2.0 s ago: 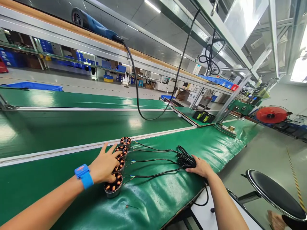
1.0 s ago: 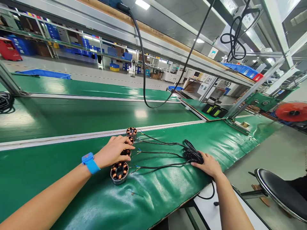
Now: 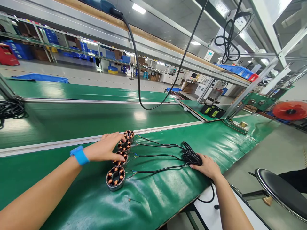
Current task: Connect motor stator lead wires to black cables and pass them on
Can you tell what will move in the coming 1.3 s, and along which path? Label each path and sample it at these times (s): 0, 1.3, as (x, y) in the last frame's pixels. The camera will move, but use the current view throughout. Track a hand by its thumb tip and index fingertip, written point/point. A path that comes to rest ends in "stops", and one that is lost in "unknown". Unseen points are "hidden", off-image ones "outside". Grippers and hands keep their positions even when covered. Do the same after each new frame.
group of four copper-wound stators: (121, 158) (158, 139)
bundle of four black cables: (190, 155) (254, 199)
left hand: (125, 158)/(126, 142) (150, 154)/(157, 134)
right hand: (192, 164)/(197, 154) (248, 203)/(257, 207)

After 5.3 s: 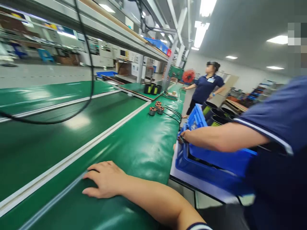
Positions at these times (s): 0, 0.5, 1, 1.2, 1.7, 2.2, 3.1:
bundle of two black cables: hidden outside outside outside hidden hidden (110, 198)
right hand: (81, 194)/(84, 176) (84, 198)/(80, 185) (87, 194)/(82, 182) (90, 190)/(85, 182) (88, 192)/(84, 183) (86, 192)/(82, 182) (110, 162)/(80, 179)

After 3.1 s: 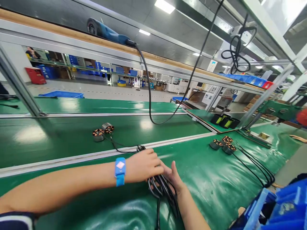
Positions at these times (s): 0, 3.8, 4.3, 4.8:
pair of copper-wound stators: (103, 132) (105, 181) (110, 182) (135, 183)
bundle of two black cables: (161, 185) hidden hidden (270, 222)
left hand: (158, 171)/(157, 171) (117, 194)/(112, 168) (104, 201)/(111, 167) (132, 181)/(140, 165)

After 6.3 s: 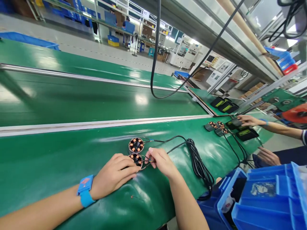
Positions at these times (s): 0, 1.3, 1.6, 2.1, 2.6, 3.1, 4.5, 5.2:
pair of copper-wound stators: (136, 154) (134, 155) (134, 156) (134, 154) (134, 154) (133, 153) (133, 144) (129, 165)
left hand: (135, 171)/(141, 167) (142, 148)/(144, 145) (137, 148)/(146, 153) unknown
right hand: (147, 146)/(146, 160) (151, 134)/(148, 141) (150, 136)/(149, 143) (156, 162)/(154, 153) (153, 170)/(151, 164) (153, 164)/(152, 160) (150, 150)/(151, 146) (156, 172)/(158, 158)

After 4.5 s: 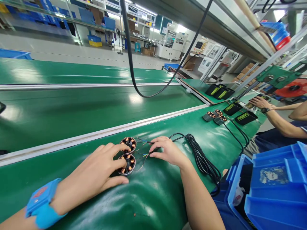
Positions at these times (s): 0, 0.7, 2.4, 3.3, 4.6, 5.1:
pair of copper-wound stators: (127, 155) (124, 180) (115, 197) stops
pair of copper-wound stators: hidden hidden hidden hidden (22, 123) (43, 126)
left hand: (129, 175)/(127, 166) (121, 203)/(114, 194) outside unknown
right hand: (149, 156)/(149, 153) (158, 184)/(158, 165) (145, 151)/(143, 146) (145, 151)/(143, 145) unknown

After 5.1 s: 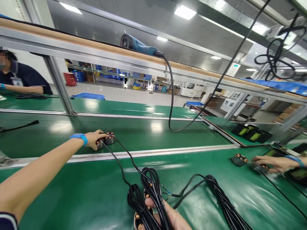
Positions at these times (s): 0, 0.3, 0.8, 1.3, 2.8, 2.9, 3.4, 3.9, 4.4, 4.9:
pair of copper-wound stators: (105, 140) (120, 144) (154, 154) (159, 160) (158, 170) (158, 170) (158, 171) stops
bundle of two black cables: hidden hidden (254, 191) (241, 199) (234, 195) stops

